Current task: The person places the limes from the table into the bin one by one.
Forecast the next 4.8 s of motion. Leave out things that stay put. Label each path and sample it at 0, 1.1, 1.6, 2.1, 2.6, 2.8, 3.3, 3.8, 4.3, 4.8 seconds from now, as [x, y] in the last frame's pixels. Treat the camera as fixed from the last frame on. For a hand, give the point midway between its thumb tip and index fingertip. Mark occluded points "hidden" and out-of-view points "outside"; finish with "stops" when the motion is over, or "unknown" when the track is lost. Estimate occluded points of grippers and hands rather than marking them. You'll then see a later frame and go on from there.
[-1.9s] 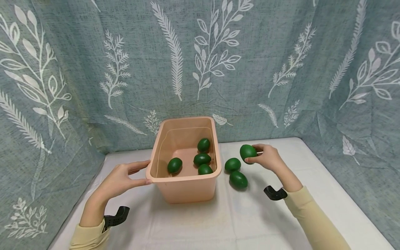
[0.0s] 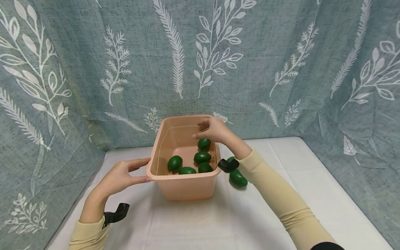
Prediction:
green lime: [238, 178] [238, 178] [238, 178] [238, 179] [239, 178] [239, 178] [238, 175] [236, 164] [233, 146] [223, 137]
right hand: [188, 130] [227, 148] [231, 161] [230, 173] [229, 175] [229, 176] [229, 173] [227, 162] [223, 145] [214, 137]

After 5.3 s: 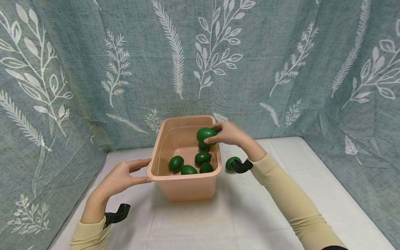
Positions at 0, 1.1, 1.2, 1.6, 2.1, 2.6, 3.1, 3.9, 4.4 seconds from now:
green lime: [207, 135] [192, 167] stops
green lime: [233, 164] [233, 164] [233, 164] [233, 164] [233, 164] [234, 164] [234, 164] [236, 155] [233, 141]
right hand: [199, 135] [210, 129] [213, 131] [224, 141] [226, 150] [225, 159] [224, 160] [226, 151] [224, 138]

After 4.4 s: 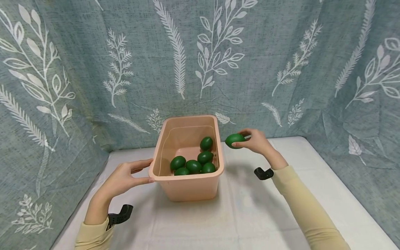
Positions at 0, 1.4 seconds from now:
green lime: [235, 141] [190, 153]
right hand: [226, 138] [190, 120]

